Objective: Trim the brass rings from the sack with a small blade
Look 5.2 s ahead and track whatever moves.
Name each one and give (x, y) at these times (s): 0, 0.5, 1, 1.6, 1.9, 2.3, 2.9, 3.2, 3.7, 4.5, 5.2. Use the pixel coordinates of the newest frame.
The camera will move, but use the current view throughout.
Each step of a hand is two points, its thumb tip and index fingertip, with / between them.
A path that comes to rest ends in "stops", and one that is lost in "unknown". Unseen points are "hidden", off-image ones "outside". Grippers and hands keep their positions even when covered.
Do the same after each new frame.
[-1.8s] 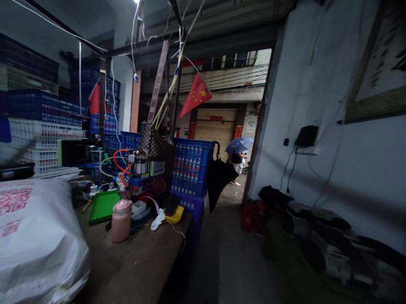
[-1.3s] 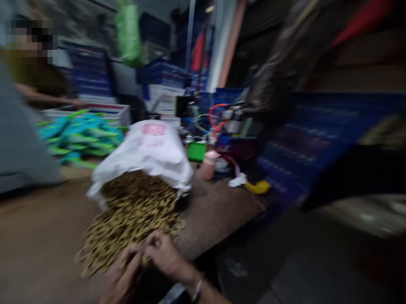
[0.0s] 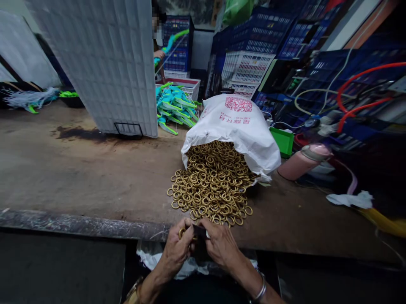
small dark blade with white-wrapped handle: (200, 231) (208, 213) (195, 197) (201, 212) (205, 217) (206, 221) (210, 226) (209, 218) (208, 226) (196, 224) (193, 215)
handful of brass rings: (183, 233) (183, 256) (173, 265) (189, 252) hidden hidden hidden hidden hidden (191, 248) hidden
left hand: (196, 224)/(193, 234) (193, 247)/(190, 258) (182, 245)/(179, 249) (190, 239)/(190, 244) (195, 243)/(192, 249) (196, 247)/(198, 251) (195, 222)/(192, 233) (196, 223)/(195, 233) (194, 221)/(193, 230) (191, 241)/(190, 252) unknown
right hand: (211, 235)/(199, 230) (220, 221)/(210, 214) (204, 199)/(202, 200) (204, 212)/(199, 211) (205, 217)/(202, 216) (205, 222)/(203, 221) (201, 221)/(202, 229) (199, 219)/(202, 231) (200, 223)/(198, 229) (207, 232)/(199, 225) (205, 223)/(197, 213)

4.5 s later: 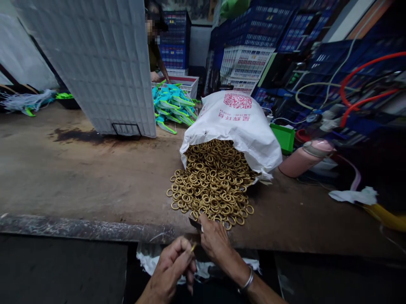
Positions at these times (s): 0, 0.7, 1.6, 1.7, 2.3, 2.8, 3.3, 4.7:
small dark blade with white-wrapped handle: (196, 225) (193, 215) (208, 210) (207, 211) (199, 221) (202, 218) (189, 218) (206, 221)
handful of brass rings: (191, 251) hidden hidden hidden hidden (189, 236) (167, 232) (187, 236)
right hand: (208, 233)/(199, 225) (206, 223)/(197, 213) (198, 208)/(202, 216) (198, 208)/(201, 217) (208, 230)/(198, 223) (210, 227)/(203, 220) (200, 225)/(195, 214) (199, 219)/(199, 226)

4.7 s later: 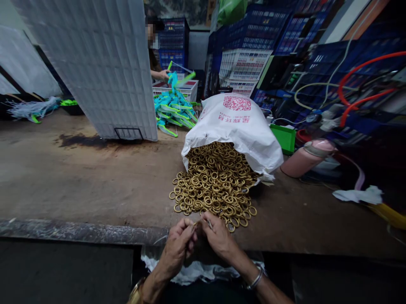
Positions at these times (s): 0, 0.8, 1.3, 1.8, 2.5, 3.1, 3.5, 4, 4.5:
small dark blade with white-wrapped handle: (209, 223) (193, 219) (183, 207) (204, 219) (205, 214) (204, 217) (203, 214) (202, 213) (205, 219)
handful of brass rings: (190, 239) (185, 245) (169, 242) hidden hidden (185, 237) (181, 237) (183, 239) (185, 240)
brass ring: hidden hidden hidden (191, 218) (193, 224) stops
left hand: (194, 224)/(192, 231) (185, 237)/(183, 249) (175, 226)/(177, 222) (185, 216)/(186, 213) (194, 223)/(194, 231) (191, 222)/(190, 229) (188, 220)/(191, 226) (190, 222)/(188, 231) (189, 224)/(189, 231)
right hand: (202, 222)/(202, 229) (204, 226)/(196, 220) (196, 213)/(189, 208) (193, 214)/(196, 223) (195, 218)/(199, 230) (195, 219)/(199, 227) (195, 219)/(198, 226) (193, 216)/(199, 229) (197, 219)/(198, 227)

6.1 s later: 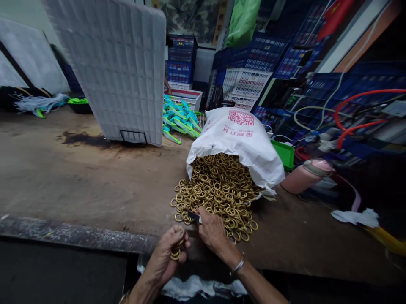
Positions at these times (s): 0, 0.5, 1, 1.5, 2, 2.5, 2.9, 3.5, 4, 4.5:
small dark blade with white-wrapped handle: (195, 217) (193, 221) (215, 218) (211, 224) (203, 239) (202, 225) (190, 207) (211, 213) (214, 217) (211, 216)
handful of brass rings: (176, 249) (174, 248) (184, 232) (187, 240) (190, 249) (194, 260) (177, 259) (185, 241) (188, 227) hidden
brass ring: hidden hidden hidden hidden hidden hidden hidden (204, 226) (201, 220) (200, 218)
left hand: (184, 231)/(183, 235) (182, 229)/(181, 230) (196, 224)/(196, 226) (201, 231)/(200, 240) (201, 235)/(198, 242) (197, 246)/(195, 256) (184, 239)/(185, 241) (191, 221)/(191, 220) (200, 220)/(200, 223) (200, 221)/(199, 229)
right hand: (205, 223)/(197, 218) (202, 224)/(193, 220) (201, 223)/(200, 228) (200, 225)/(203, 234) (209, 244)/(201, 241) (212, 231)/(206, 226) (199, 209)/(197, 205) (204, 211)/(203, 213) (201, 216)/(202, 218) (202, 216)/(203, 224)

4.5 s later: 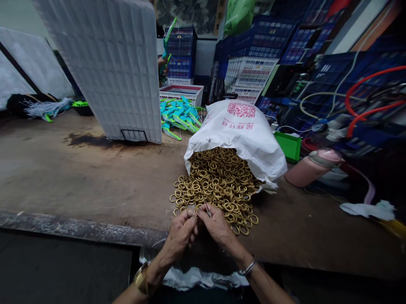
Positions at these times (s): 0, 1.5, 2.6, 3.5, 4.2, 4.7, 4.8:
small dark blade with white-wrapped handle: (208, 210) (198, 210) (201, 210) (200, 212) (201, 222) (192, 221) (195, 220)
handful of brass rings: hidden (177, 232) (177, 240) (178, 244) (180, 241) (176, 239) (179, 251)
brass ring: hidden (184, 211) (187, 226) (187, 226) (186, 226) (183, 237) (184, 241)
left hand: (197, 215)/(196, 223) (181, 212)/(183, 222) (186, 222)/(186, 222) (183, 222)/(186, 225) (183, 222)/(182, 228) (184, 231)/(179, 239) (183, 243)/(179, 252)
right hand: (199, 210)/(200, 218) (187, 212)/(187, 224) (189, 212)/(194, 221) (188, 215)/(191, 224) (193, 219)/(192, 227) (203, 231)/(194, 226) (204, 227)/(196, 222)

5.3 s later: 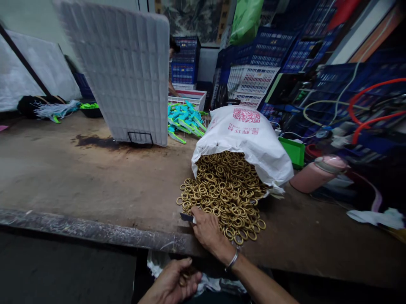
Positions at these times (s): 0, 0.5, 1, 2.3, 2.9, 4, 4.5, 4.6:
small dark blade with white-wrapped handle: (188, 218) (188, 217) (216, 201) (213, 211) (207, 218) stops
brass ring: hidden hidden (209, 224) (203, 216) (201, 218) (195, 216) (196, 224) (195, 226)
left hand: (193, 257)/(192, 262) (192, 256)/(186, 263) (196, 262)/(198, 272) (205, 217)/(206, 220) (205, 214)/(201, 217) (194, 213)/(197, 218) (194, 219)/(196, 222) (195, 220)/(196, 224)
right hand: (198, 222)/(193, 217) (202, 221)/(196, 217) (206, 202)/(206, 207) (203, 209)/(205, 219) (213, 223)/(206, 220) unknown

